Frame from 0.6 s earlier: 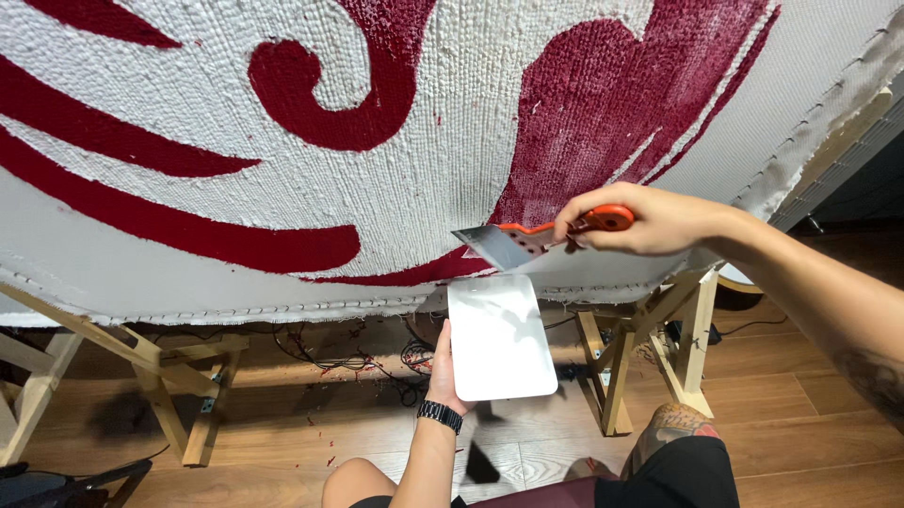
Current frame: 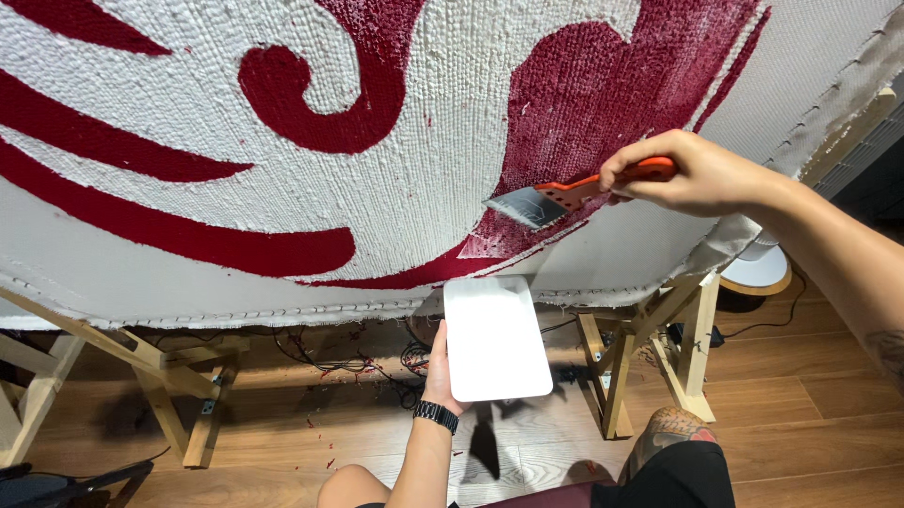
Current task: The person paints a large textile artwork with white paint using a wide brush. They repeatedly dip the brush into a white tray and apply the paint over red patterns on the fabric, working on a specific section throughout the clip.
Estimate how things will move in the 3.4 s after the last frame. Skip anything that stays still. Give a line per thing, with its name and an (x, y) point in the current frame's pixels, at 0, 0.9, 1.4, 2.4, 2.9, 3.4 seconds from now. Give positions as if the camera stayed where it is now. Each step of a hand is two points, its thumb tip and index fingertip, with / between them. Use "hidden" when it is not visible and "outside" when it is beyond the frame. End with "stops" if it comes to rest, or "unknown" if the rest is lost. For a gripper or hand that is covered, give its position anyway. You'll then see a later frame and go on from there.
orange-handled scraper: (568, 193) (564, 232) (519, 221) (574, 308) (583, 319) (558, 324)
right hand: (615, 203)/(595, 189) (608, 240)/(586, 232) (547, 227)/(517, 226) (609, 297)/(595, 285) (616, 307)/(605, 296) (589, 317)/(579, 304)

